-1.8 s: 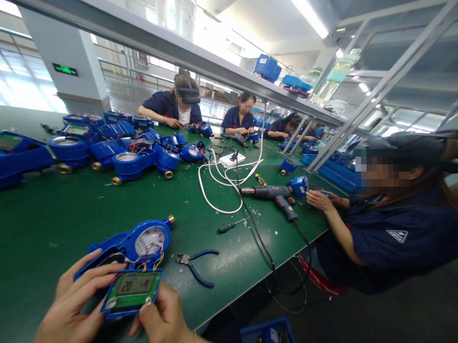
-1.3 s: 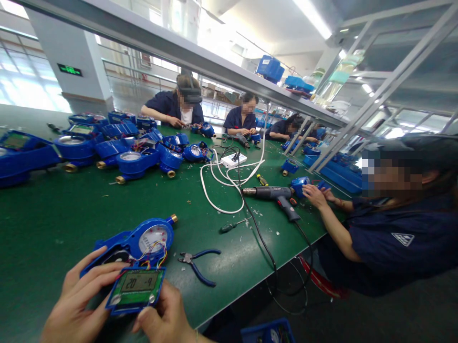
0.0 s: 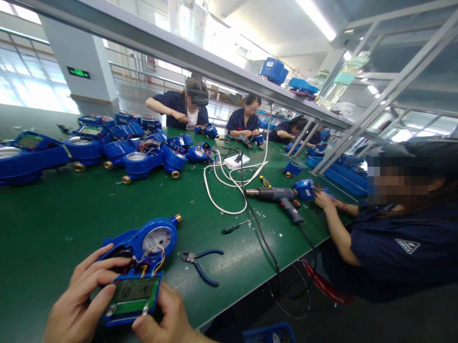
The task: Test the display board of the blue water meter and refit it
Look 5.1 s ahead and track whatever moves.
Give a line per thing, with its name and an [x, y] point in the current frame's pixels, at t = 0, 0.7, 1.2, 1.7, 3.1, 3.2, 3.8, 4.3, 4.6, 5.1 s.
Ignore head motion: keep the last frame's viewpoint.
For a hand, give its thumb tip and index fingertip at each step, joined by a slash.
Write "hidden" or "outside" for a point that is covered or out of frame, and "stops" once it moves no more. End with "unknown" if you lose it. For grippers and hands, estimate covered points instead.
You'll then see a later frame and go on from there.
LCD display board in blue casing: [132, 298] [141, 294] [138, 298] [139, 295] [142, 293] [143, 293] [142, 293] [160, 273] stops
left hand: [113, 283]/[119, 283] [106, 277]/[127, 282] [114, 280]/[125, 285] [113, 276]/[128, 281] [118, 278]/[133, 277] [118, 278]/[133, 277] [117, 278]/[133, 277] [121, 279]/[136, 274] [133, 275]/[138, 267] [137, 270]/[142, 267]
right hand: [129, 329]/[126, 293] [141, 312]/[136, 322] [136, 321]/[133, 321] [134, 323]/[138, 328] [138, 320]/[143, 332] [138, 319]/[143, 332] [136, 321]/[143, 333] [170, 278]/[153, 293] [175, 271]/[158, 282] [172, 275]/[155, 284]

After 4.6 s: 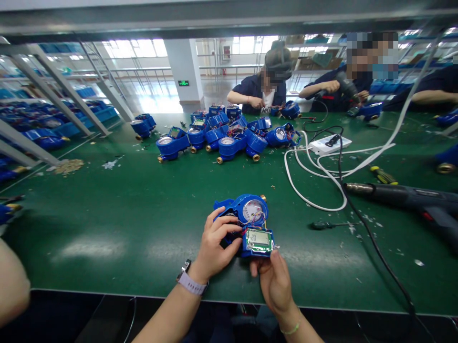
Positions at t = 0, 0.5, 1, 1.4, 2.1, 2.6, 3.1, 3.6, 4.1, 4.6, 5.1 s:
LCD display board in blue casing: [258, 242] [256, 243] [258, 242] [262, 240] [267, 239] [266, 238] [260, 241] [254, 253] [248, 256] [238, 242] [222, 218]
left hand: [237, 236]/[241, 231] [238, 233]/[242, 232] [231, 229]/[236, 230] [216, 225]/[220, 221] [228, 230]/[235, 229] [228, 230]/[235, 228] [241, 245]/[238, 244] [249, 266]/[236, 241] [258, 275]/[230, 233] [245, 261]/[229, 226] [218, 219]/[209, 202]
right hand: [273, 248]/[255, 249] [270, 250]/[253, 250] [274, 248]/[257, 252] [280, 245]/[259, 249] [284, 241]/[266, 246] [283, 240]/[265, 245] [278, 246]/[257, 247] [273, 265]/[250, 258] [257, 314]/[237, 263] [248, 299]/[243, 261] [244, 288]/[237, 269]

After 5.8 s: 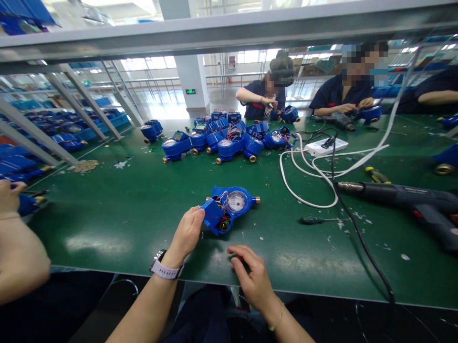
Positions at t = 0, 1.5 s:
left hand: [203, 208]/[207, 223] [200, 228]/[214, 223]
right hand: [233, 258]/[226, 251] [290, 240]/[286, 230]

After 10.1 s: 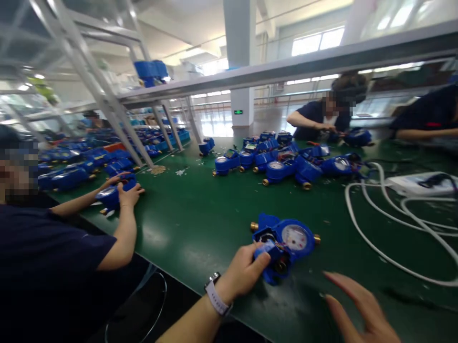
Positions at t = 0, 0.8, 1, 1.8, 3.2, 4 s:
LCD display board in blue casing: [267, 253] [269, 255] [270, 256] [269, 257] [273, 262] [267, 255]
left hand: [271, 252]/[275, 258] [264, 246]/[259, 267] [264, 248]/[259, 269] [261, 244]/[266, 264] [279, 272]/[282, 256] [264, 241]/[261, 263]
right hand: [318, 296]/[323, 276] [284, 258]/[283, 254] [287, 259]/[286, 255] [289, 262]/[285, 259] [282, 267]/[279, 264] [285, 268]/[279, 258]

